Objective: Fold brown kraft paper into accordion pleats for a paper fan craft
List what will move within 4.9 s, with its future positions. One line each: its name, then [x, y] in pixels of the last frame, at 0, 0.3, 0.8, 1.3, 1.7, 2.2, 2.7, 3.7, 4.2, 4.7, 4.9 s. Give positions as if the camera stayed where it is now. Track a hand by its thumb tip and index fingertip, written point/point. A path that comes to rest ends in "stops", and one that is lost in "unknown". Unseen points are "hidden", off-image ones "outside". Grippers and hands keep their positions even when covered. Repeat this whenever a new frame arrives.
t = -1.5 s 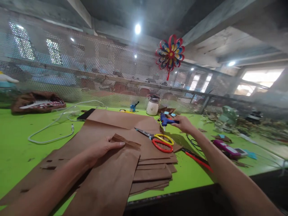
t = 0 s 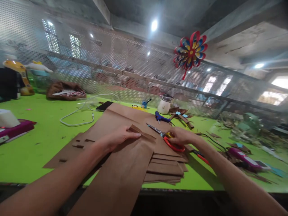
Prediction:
red and yellow handled scissors: [166, 136] [166, 137] [175, 132] [186, 133] [188, 134] [188, 132] [191, 131] [191, 135] [186, 136] [181, 138] [181, 138]
long brown kraft paper strip: [122, 171] [122, 174] [125, 168] [126, 162] [126, 162] [125, 162] [126, 162] [125, 164] [126, 167] [127, 169] [127, 170]
left hand: [142, 137]/[144, 136] [141, 134]/[143, 134] [139, 130]/[142, 130] [137, 126]/[140, 126] [138, 128]/[140, 129] [137, 128]/[139, 128] [137, 127]/[139, 128] [138, 128]/[140, 128] [138, 130]/[141, 130] stops
right hand: [171, 138]/[167, 134] [167, 139]/[162, 132] [170, 138]/[164, 125] [171, 144]/[167, 131] [170, 148]/[164, 136] [170, 147]/[165, 135] [171, 146]/[165, 133] [172, 148]/[166, 138] [169, 149]/[163, 138] stops

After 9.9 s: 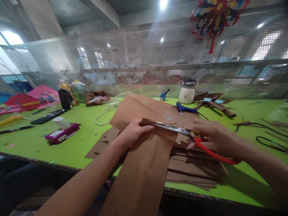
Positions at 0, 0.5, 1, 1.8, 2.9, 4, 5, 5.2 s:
red and yellow handled scissors: [193, 137] [193, 138] [191, 139] [188, 139] [184, 128] [193, 135] stops
long brown kraft paper strip: [144, 166] [142, 168] [141, 171] [141, 174] [143, 172] [134, 170] [141, 172] [157, 173]
left hand: [156, 127]/[157, 126] [156, 128]/[158, 127] [158, 132]/[161, 130] [160, 135]/[164, 131] [156, 129]/[156, 127] [148, 132]/[147, 133] [157, 116]/[154, 121] [158, 119]/[154, 124]
right hand: [190, 146]/[182, 131] [189, 147]/[182, 132] [188, 148]/[178, 131] [185, 147]/[177, 134] [186, 131]/[183, 126] [177, 153]/[185, 161] [166, 123]/[172, 131] [165, 119]/[172, 126]

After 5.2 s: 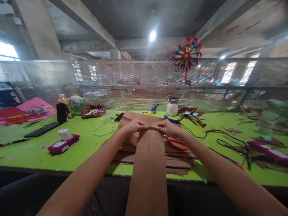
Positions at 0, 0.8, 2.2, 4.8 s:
long brown kraft paper strip: [149, 169] [154, 186] [167, 183] [167, 177]
left hand: [150, 128]/[147, 132] [152, 141]/[150, 141] [151, 135]/[146, 142] [154, 142]/[154, 142]
right hand: [155, 128]/[160, 133] [153, 141]/[152, 142] [160, 139]/[159, 141] unknown

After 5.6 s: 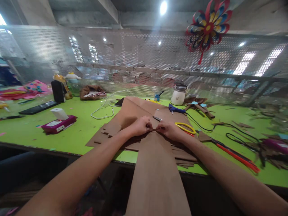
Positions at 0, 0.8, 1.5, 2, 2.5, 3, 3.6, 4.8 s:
long brown kraft paper strip: [157, 173] [163, 175] [152, 173] [152, 171] [153, 171] [155, 168] [161, 170] [161, 159]
left hand: [152, 130]/[152, 131] [145, 130]/[149, 132] [144, 128]/[147, 130] [154, 125]/[147, 131] [156, 129]/[152, 134] [157, 126]/[158, 129] [158, 129]/[158, 133] [158, 129]/[153, 133]
right hand: [158, 130]/[156, 132] [165, 133]/[164, 135] [161, 130]/[161, 131] [160, 130]/[160, 132] [158, 131]/[159, 131] [159, 123]/[162, 130] [160, 127]/[162, 132] [163, 126]/[166, 131]

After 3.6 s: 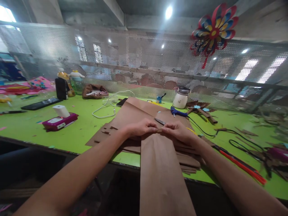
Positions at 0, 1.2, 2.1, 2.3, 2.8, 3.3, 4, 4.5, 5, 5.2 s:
long brown kraft paper strip: [162, 175] [162, 163] [156, 161] [157, 160] [159, 160] [138, 164] [157, 183] [161, 182] stops
left hand: [160, 131]/[161, 135] [161, 132]/[155, 135] [155, 126]/[150, 132] [155, 124]/[151, 131] [159, 129]/[162, 133] [150, 115]/[154, 119] [156, 131]/[157, 131] [154, 131]/[154, 132] [150, 132]/[151, 132] [149, 133]/[151, 133]
right hand: [162, 130]/[165, 135] [165, 129]/[168, 134] [170, 129]/[171, 135] [172, 124]/[167, 129] [166, 132]/[159, 128] [163, 129]/[161, 132] [161, 132]/[159, 134] [165, 133]/[164, 135] [168, 135]/[167, 135] [167, 135]/[167, 135]

